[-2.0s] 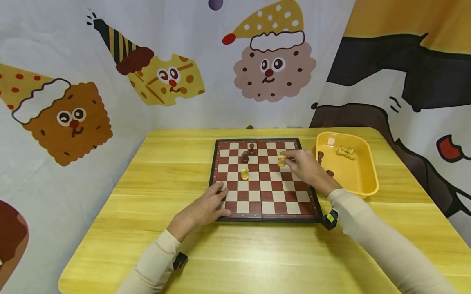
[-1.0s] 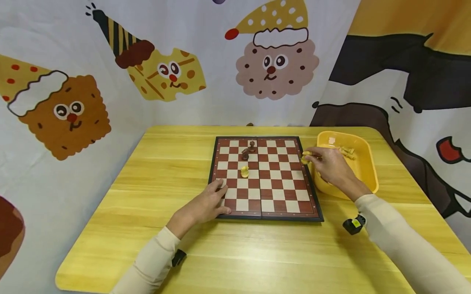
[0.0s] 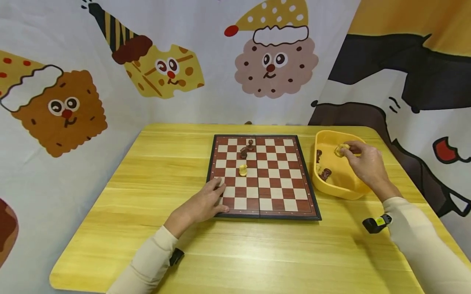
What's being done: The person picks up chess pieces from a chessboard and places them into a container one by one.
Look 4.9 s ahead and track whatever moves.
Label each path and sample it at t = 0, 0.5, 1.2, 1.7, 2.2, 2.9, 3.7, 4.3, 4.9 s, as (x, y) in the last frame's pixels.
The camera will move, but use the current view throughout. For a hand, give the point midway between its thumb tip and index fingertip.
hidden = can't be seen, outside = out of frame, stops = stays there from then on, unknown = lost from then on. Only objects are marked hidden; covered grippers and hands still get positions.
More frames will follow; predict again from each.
cream chess piece: (341, 150) (327, 153) stops
right hand: (345, 147) (341, 142) (334, 143) (324, 147) (307, 145) (269, 148) (244, 165) (239, 170) (240, 166)

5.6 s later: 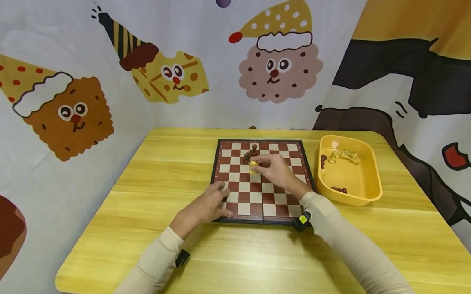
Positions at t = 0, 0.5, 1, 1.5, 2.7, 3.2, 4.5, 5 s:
cream chess piece: (253, 167) (264, 167) (273, 166) (287, 158) (322, 157) (342, 152) (335, 179) (335, 179)
right hand: (252, 165) (262, 164) (272, 164) (288, 155) (324, 152) (342, 149) (313, 143) (283, 143)

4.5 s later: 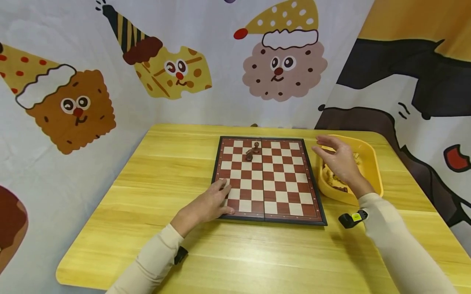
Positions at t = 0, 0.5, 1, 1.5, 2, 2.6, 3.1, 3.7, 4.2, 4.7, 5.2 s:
tall dark brown chess piece: (249, 154) (249, 154) (249, 154) (249, 154) (249, 156) (249, 155) (248, 150) (256, 154) (266, 155) (277, 156) (289, 158)
right hand: (316, 142) (286, 142) (263, 145) (251, 151) (249, 153) (249, 153) (248, 150) (255, 152) (265, 152) (275, 153) (288, 154)

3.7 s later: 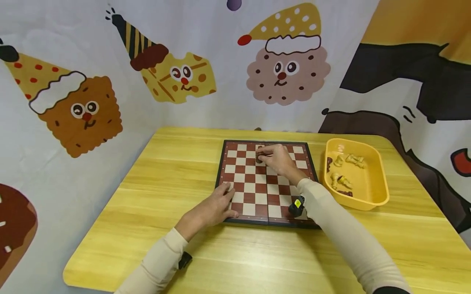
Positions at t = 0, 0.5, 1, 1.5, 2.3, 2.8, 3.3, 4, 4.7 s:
tall dark brown chess piece: (259, 158) (269, 158) (280, 160) (292, 161) (323, 159) (335, 161) (341, 174) stops
right hand: (258, 155) (268, 155) (279, 156) (292, 157) (324, 154) (341, 153) (343, 149) (280, 148) (261, 150)

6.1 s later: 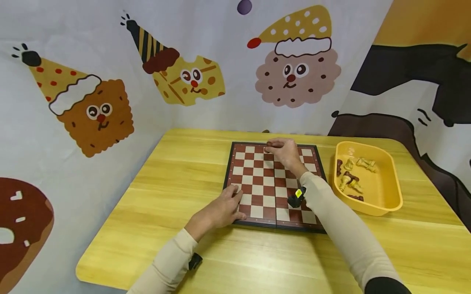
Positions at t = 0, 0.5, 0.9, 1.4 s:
dark brown chess pawn: (268, 147) (269, 140) (271, 144) (297, 144)
right hand: (268, 145) (268, 139) (269, 145) (296, 144)

